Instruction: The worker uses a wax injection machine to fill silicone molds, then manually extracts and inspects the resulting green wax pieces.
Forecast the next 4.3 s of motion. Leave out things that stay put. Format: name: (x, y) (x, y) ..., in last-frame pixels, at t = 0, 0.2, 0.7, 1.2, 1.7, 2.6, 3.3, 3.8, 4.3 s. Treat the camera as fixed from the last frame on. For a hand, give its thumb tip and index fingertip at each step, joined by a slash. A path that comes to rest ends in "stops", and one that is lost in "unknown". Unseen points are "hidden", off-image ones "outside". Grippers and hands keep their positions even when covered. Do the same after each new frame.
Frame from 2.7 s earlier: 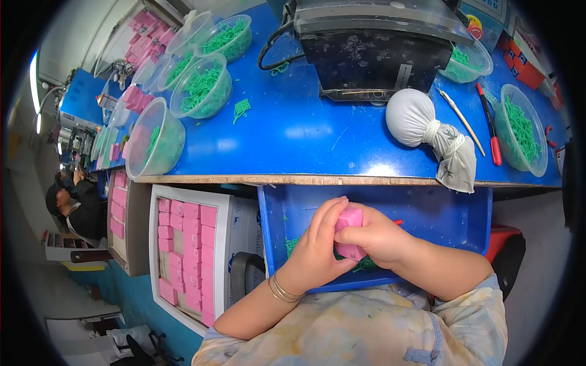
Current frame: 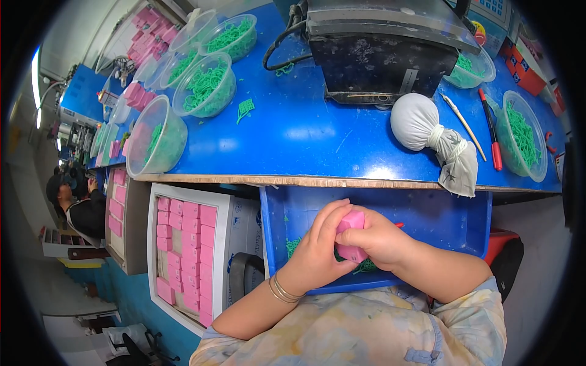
pink silicone mold: (351, 234) (353, 233) (339, 244) (333, 235) (329, 227) (319, 177) (349, 258) (336, 208) (420, 11)
pink silicone mold: hidden hidden hidden hidden (273, 144) (273, 144) (273, 144) (273, 144) (288, 131)
clear acrylic plate: (386, 20) (386, 20) (386, 20) (388, 15) (380, 15) (325, 243) (341, 243) (337, 249) (421, 106)
right hand: (336, 236)/(329, 226) (338, 235)/(331, 225) (345, 236)/(343, 193) (436, 29)/(394, 48) (436, 26)/(395, 44) (362, 285)/(330, 251) (358, 295)/(337, 282) (366, 304)/(338, 269) (508, 198)/(422, 110)

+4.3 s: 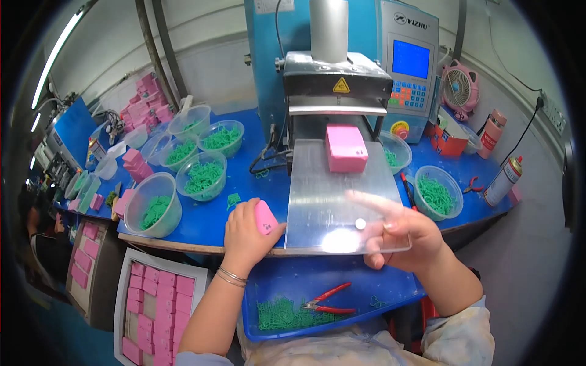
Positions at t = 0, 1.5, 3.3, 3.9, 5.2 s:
clear acrylic plate: (346, 197) (332, 137) stops
pink silicone mold with yellow core: hidden hidden (148, 326) (233, 308) (285, 299)
left hand: (279, 227)/(256, 200) (278, 223)/(254, 196) (143, 319)/(134, 318) (253, 327)/(224, 300) (294, 311)/(286, 283)
right hand: (394, 226)/(347, 199) (368, 144)/(353, 161) (315, 237)/(328, 240) (279, 320)/(284, 307) (313, 282)/(321, 309)

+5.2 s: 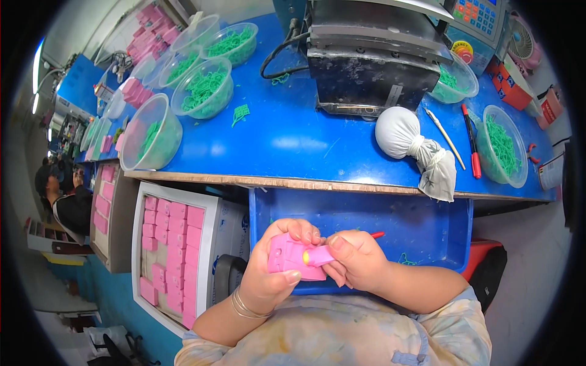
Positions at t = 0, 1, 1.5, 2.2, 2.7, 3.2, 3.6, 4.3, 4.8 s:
pink silicone mold with yellow core: (293, 257) (307, 235) (307, 240) (274, 244) (288, 250) (288, 244) (286, 248) (308, 245) (302, 242)
pink and yellow mold insert: (318, 256) (370, 166) stops
green wax ring: hidden hidden (304, 237) (280, 246) (298, 258) (295, 240) (290, 242) (301, 241) (310, 240)
left hand: (301, 278)/(298, 232) (313, 253)/(289, 236) (321, 268)/(305, 211) (233, 213)/(278, 206) (257, 217)/(289, 210) (250, 205)/(285, 188) (249, 208)/(288, 192) (306, 238)/(309, 206) (292, 229)/(296, 197)
right hand: (335, 236)/(339, 272) (329, 222)/(314, 230) (317, 232)/(305, 253) (304, 271)/(308, 240) (309, 267)/(300, 256) (321, 232)/(319, 220) (310, 232)/(306, 237) (315, 249)/(319, 242) (321, 247)/(322, 228)

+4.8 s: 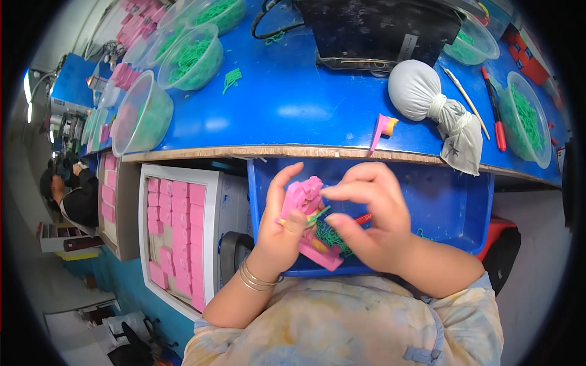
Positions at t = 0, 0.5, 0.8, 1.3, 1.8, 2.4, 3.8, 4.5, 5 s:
pink silicone mold with yellow core: (307, 220) (309, 225) (304, 224) (296, 220) (232, 158) (275, 108) stops
pink and yellow mold insert: (384, 129) (384, 129) (384, 129) (384, 129) (384, 129) (384, 129) (384, 129) (382, 158) (359, 197)
green wax ring: (316, 217) (307, 226) (308, 224) (310, 228) (326, 183) (316, 199) (316, 215) (318, 223) (189, 89)
left hand: (293, 206)/(300, 167) (287, 205)/(303, 173) (271, 201)/(298, 172) (303, 232)/(268, 166) (245, 151)/(193, 123) (325, 221)/(317, 191) (327, 228)/(324, 220) (311, 225)/(307, 218) (178, 113)/(174, 105)
right hand: (329, 225)/(329, 203) (322, 236)/(322, 228) (322, 230)/(320, 217) (332, 245)/(323, 225) (350, 199)/(327, 174) (343, 211)/(329, 176) (330, 224)/(328, 215) (388, 158)/(386, 145) (358, 195)/(360, 186)

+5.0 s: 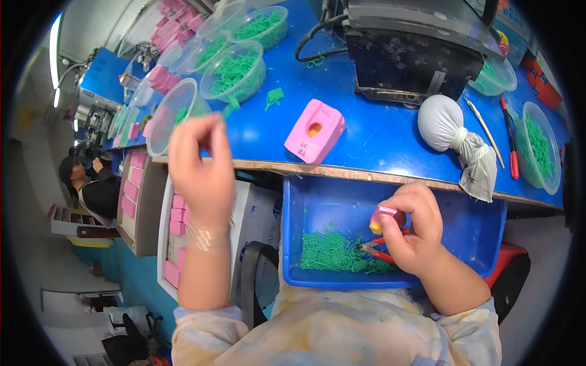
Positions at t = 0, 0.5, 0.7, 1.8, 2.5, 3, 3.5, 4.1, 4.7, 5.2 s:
pink silicone mold with yellow core: (315, 132) (315, 132) (337, 163) (342, 233) (332, 238) (355, 277) (352, 248) (344, 243) (334, 219) (344, 225)
pink and yellow mold insert: (383, 218) (372, 212) (377, 225) (402, 219) hidden hidden hidden hidden hidden hidden
left hand: (220, 127)/(217, 119) (315, 144)/(293, 107) (339, 190)/(324, 145) (345, 244)/(346, 210) (317, 238)/(332, 212) (359, 279)/(360, 256) (340, 249)/(335, 227) (334, 220)/(336, 209) (323, 219)/(327, 194) (345, 244)/(341, 204)
right hand: (381, 216)/(384, 208) (380, 211)/(385, 202) (385, 218)/(394, 210) (406, 213)/(409, 201) (351, 255)/(352, 224) (357, 247)/(364, 247) (352, 244)/(356, 227) (338, 256)/(350, 245) (353, 232)/(356, 210) (353, 240)/(360, 222)

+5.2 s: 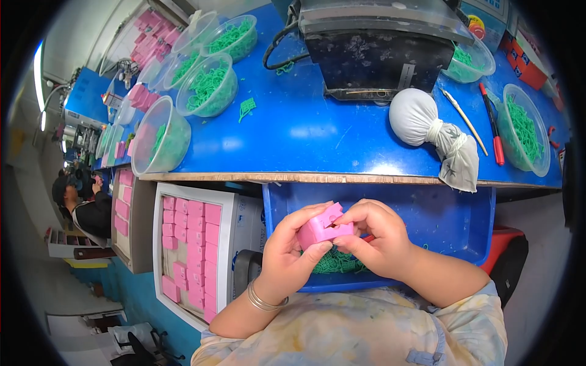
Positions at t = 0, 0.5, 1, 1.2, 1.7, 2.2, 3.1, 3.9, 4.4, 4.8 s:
pink silicone mold with yellow core: (324, 228) (328, 240) (332, 231) (334, 239) (354, 243) (356, 243) (359, 242) (358, 239) (357, 232) (360, 247)
left hand: (329, 247)/(322, 208) (321, 258)/(321, 221) (327, 254)/(317, 215) (329, 263)/(323, 220) (351, 261)/(356, 209) (357, 261)/(342, 208) (364, 270)/(338, 210) (354, 261)/(346, 215) (350, 280)/(321, 202) (197, 269)/(278, 193)
right hand: (336, 242)/(341, 224) (335, 262)/(337, 220) (338, 246)/(357, 222) (341, 254)/(346, 215) (363, 185)/(325, 221) (351, 220)/(329, 231) (358, 222)/(333, 237) (350, 242)/(332, 221) (346, 236)/(329, 203) (338, 256)/(337, 243)

